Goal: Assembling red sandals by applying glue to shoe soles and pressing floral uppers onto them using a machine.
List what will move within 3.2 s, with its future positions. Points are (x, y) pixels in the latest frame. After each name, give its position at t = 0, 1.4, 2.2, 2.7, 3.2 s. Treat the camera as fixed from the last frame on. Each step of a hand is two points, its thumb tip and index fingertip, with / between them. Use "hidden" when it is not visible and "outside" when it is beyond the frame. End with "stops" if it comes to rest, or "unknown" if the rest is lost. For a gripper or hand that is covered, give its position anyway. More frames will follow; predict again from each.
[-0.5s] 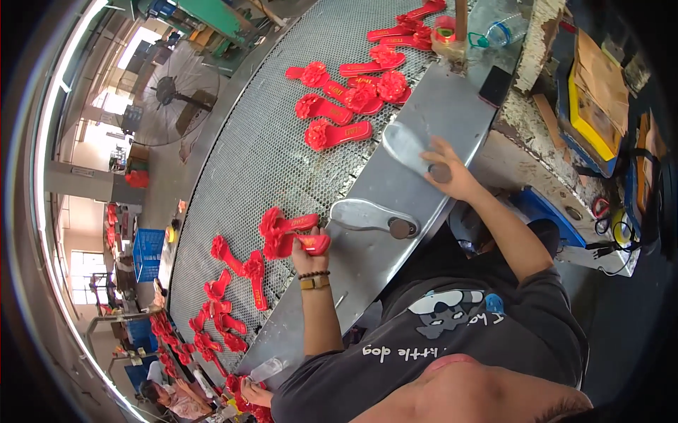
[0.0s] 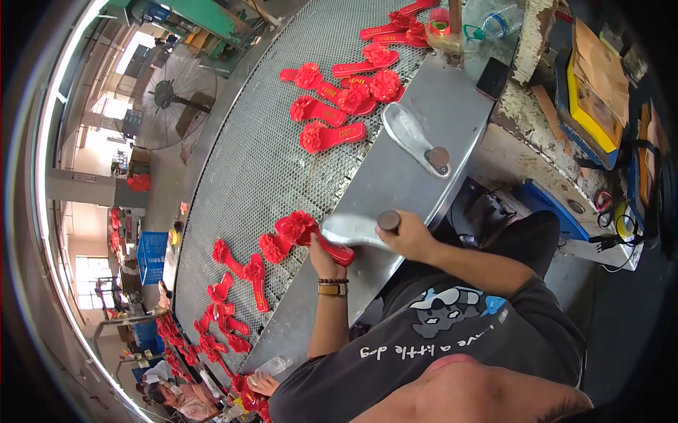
silver metal shoe last: (358, 231) (605, 85) (615, 82) (401, 197) (401, 199)
red flower sandal: (312, 236) hidden (611, 57) (367, 158) (295, 221)
red flower sandal: (319, 110) (308, 120) (303, 124) (390, 233) (376, 177)
left hand: (315, 235)/(325, 226) (335, 104)/(312, 116) (315, 116)/(318, 107) (384, 224)/(405, 215) (405, 196)/(408, 180)
right hand: (382, 239)/(381, 226) (595, 94)/(613, 113) (617, 77)/(632, 90) (435, 213)/(431, 207) (417, 228)/(429, 201)

